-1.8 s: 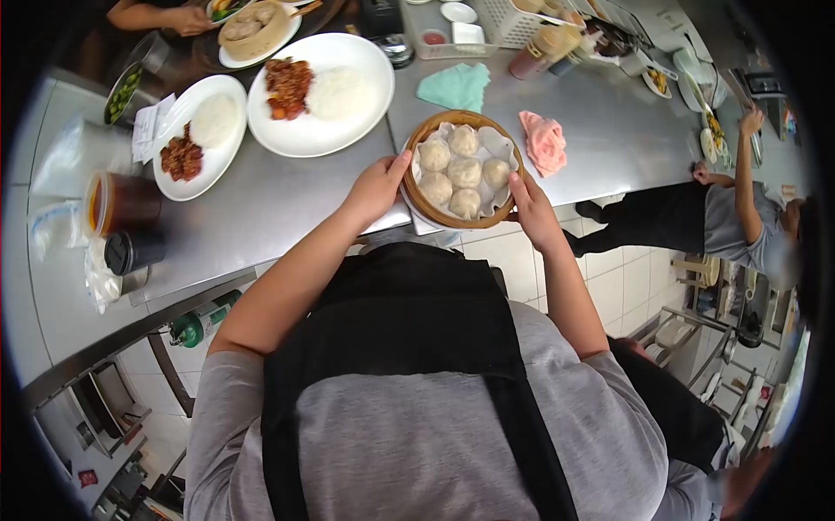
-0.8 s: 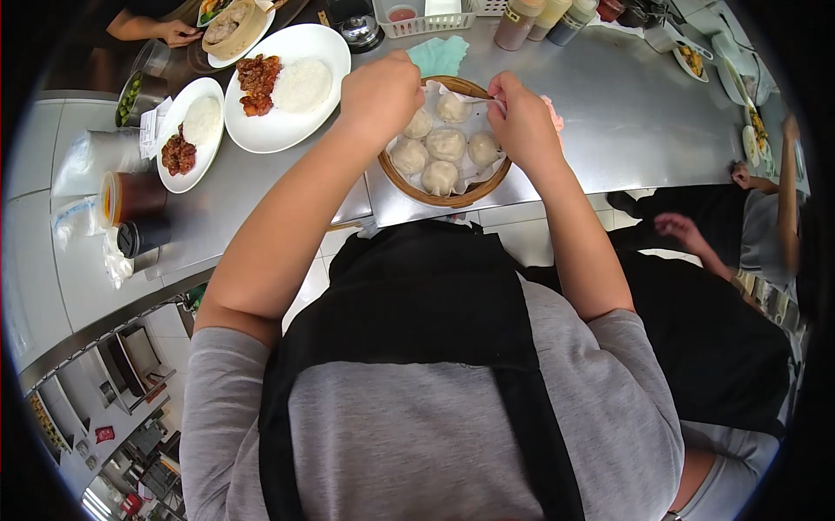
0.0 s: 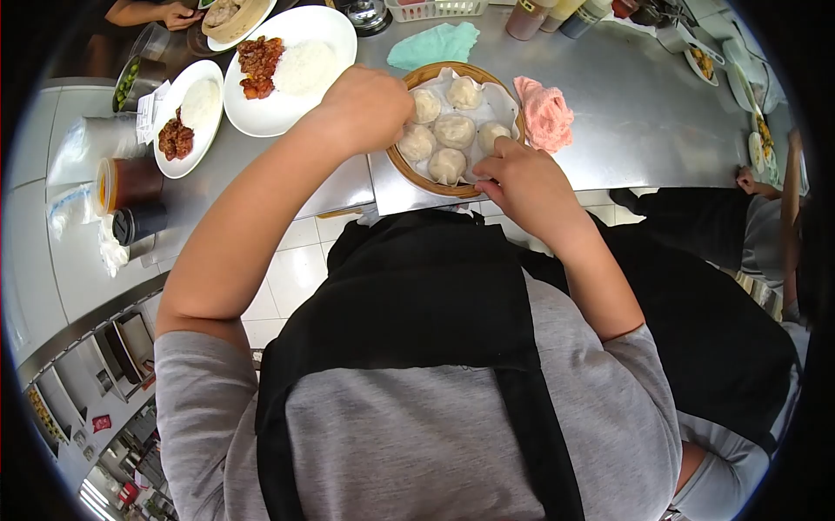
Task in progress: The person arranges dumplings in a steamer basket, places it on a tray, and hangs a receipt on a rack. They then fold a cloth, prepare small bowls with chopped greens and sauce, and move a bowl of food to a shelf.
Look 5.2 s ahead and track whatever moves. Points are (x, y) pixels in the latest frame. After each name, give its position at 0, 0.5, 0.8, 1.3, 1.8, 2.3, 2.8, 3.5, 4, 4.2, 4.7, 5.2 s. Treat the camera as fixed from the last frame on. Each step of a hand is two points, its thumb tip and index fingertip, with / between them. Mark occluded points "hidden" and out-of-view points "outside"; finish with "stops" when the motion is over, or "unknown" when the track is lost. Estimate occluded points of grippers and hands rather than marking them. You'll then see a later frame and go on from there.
bamboo steamer of white dumplings on paper liner: (454, 129) (447, 128) (447, 131) (447, 131) (447, 131) (447, 131) (447, 129) (449, 128) (384, 124) (336, 141) (443, 119) (460, 125)
squeeze bottle of reddish-brown sauce: (530, 16) (530, 16) (530, 16) outside (460, 85) (491, 111) (522, 109) (564, 88) (516, 6) stops
left hand: (386, 125)/(388, 123) (372, 130)/(372, 121) (316, 193)/(320, 186) (340, 199)/(345, 194) (376, 174)/(375, 165) (372, 167)/(367, 157) (378, 147)/(373, 137) (402, 121)/(382, 114) (317, 130)/(318, 121) (274, 152)/(278, 144) (384, 112)/(377, 102) (406, 116)/(406, 124)
right hand: (484, 185)/(484, 173) (487, 167)/(487, 157) (560, 59)/(562, 48) outside (462, 120)/(445, 81) (495, 139)/(478, 111) (532, 126)/(517, 95) (512, 97)/(497, 63) (513, 3)/outside (536, 92)/(542, 53) (569, 103)/(555, 73) (544, 109)/(541, 102)

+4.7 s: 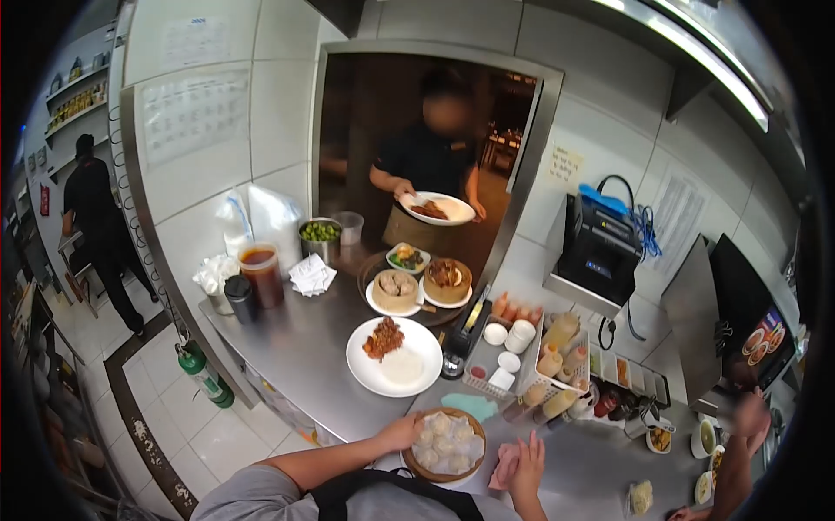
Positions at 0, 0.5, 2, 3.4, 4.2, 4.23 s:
bamboo steamer of white dumplings on paper liner: (445, 444) (451, 452) (282, 355) (330, 305) stops
small round white plate: hidden hidden (290, 364) (333, 314) stops
pink cloth: (505, 466) (507, 464) (485, 466) (483, 458) stops
left hand: (423, 420)/(421, 413) (432, 429)/(425, 434) (258, 350)/(263, 346) (303, 312)/(303, 319) (310, 298)/(309, 303) (311, 295)/(310, 300)
right hand: (518, 462)/(518, 443) (505, 466)/(505, 462) (486, 458)/(491, 465) (474, 460)/(476, 465) stops

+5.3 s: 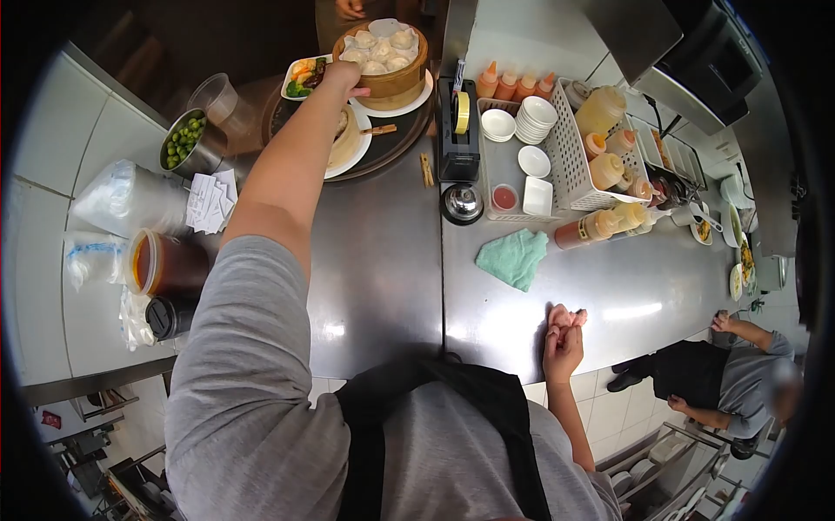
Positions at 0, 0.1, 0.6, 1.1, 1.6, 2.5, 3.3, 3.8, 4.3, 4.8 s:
bamboo steamer of white dumplings on paper liner: (381, 63) (382, 62) (383, 58) (381, 56) (324, 64) (260, 217) stops
pink cloth: (565, 319) (565, 319) (565, 319) (565, 319) (563, 321) (563, 333) (528, 337) (525, 336) (521, 328) (517, 325)
left hand: (356, 67)/(353, 64) (357, 66)/(355, 64) (357, 55)/(352, 59) (355, 54)/(349, 58) (272, 80)/(282, 85) (233, 245)/(200, 236) unknown
right hand: (556, 326)/(559, 338) (557, 326)/(560, 338) (556, 326)/(560, 335) (556, 327)/(560, 339) (555, 327)/(561, 338) (556, 331)/(560, 338) (555, 339)/(574, 318) (539, 347)/(553, 331) (540, 340)/(550, 319) (378, 294)/(376, 291)

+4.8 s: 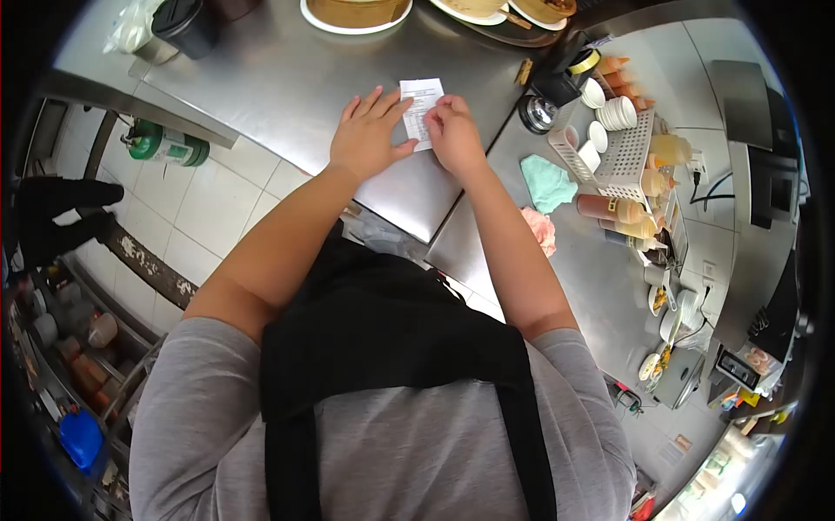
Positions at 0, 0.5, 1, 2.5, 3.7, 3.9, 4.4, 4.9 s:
pink cloth: (540, 232) (540, 232) (540, 232) (520, 238) (531, 293) (535, 295) (539, 294) (544, 280)
right hand: (429, 122)/(429, 118) (436, 113)/(433, 109) (443, 139)/(444, 135) (540, 242)/(548, 226) (513, 287)/(538, 279) (514, 287)/(539, 281) (522, 284)/(547, 277) (523, 241)/(521, 236)

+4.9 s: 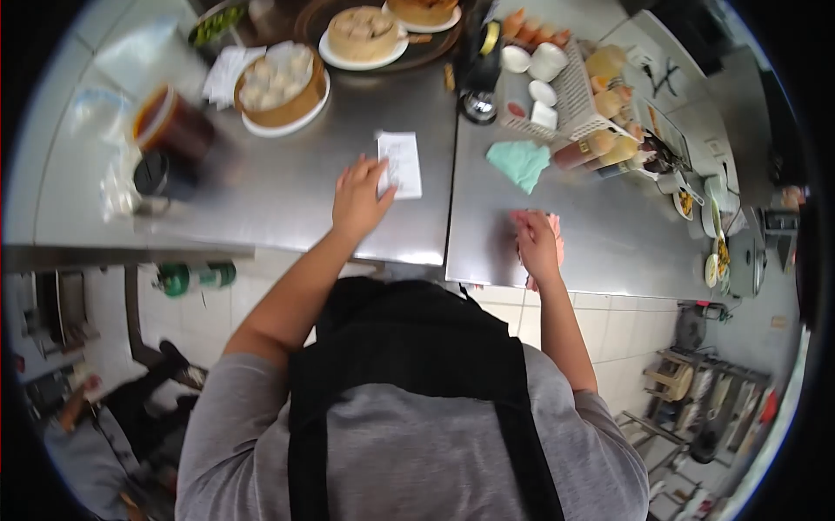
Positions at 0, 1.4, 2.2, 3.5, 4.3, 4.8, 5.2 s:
pink cloth: (551, 245) (526, 231) (526, 231) (563, 251) (547, 305) (556, 288) (562, 276)
right hand: (519, 222)/(516, 218) (410, 163)/(414, 161) (419, 170)/(419, 162) (589, 232)/(590, 222) (569, 288)/(560, 273) (573, 331)/(579, 317) (608, 329)/(620, 309)

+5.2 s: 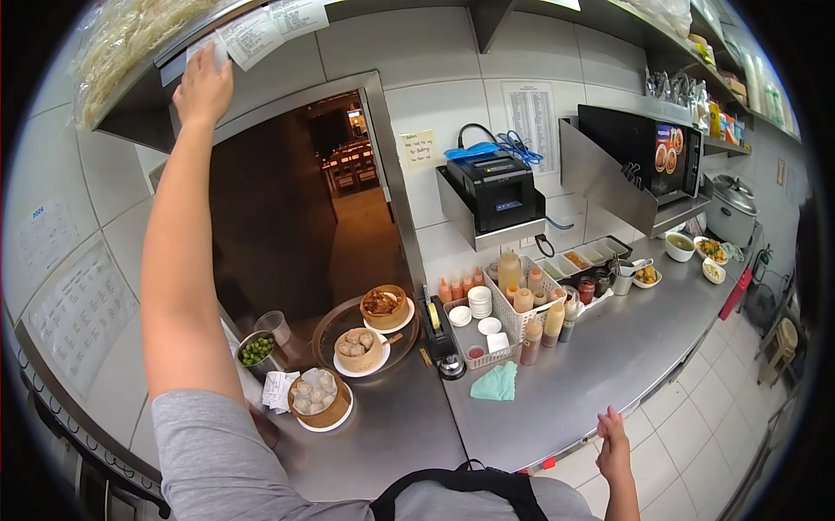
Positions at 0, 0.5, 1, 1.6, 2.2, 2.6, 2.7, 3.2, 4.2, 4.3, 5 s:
pink cloth: (562, 430) (564, 417) (610, 345) (596, 342) (612, 381) (570, 418) (574, 415) (506, 422) (448, 420) (439, 417) (515, 386)
left hand: (223, 58)/(211, 35) (213, 53)/(194, 48) (328, 68)/(304, 29) (535, 360)/(536, 357) (603, 392)/(603, 389) (559, 427)/(557, 421) (557, 432)/(563, 423) (493, 434)/(510, 421) (401, 392)/(415, 376) (399, 393)/(415, 378) (490, 353)/(508, 342)
right hand: (607, 431)/(605, 412) (566, 414)/(575, 398) (615, 342)/(613, 337) (597, 348)/(590, 340) (617, 385)/(617, 368) (570, 425)/(577, 381) (554, 444)/(554, 399) (529, 425)/(523, 405) (606, 347)/(590, 341) (656, 349)/(643, 330) (567, 367)/(527, 382)

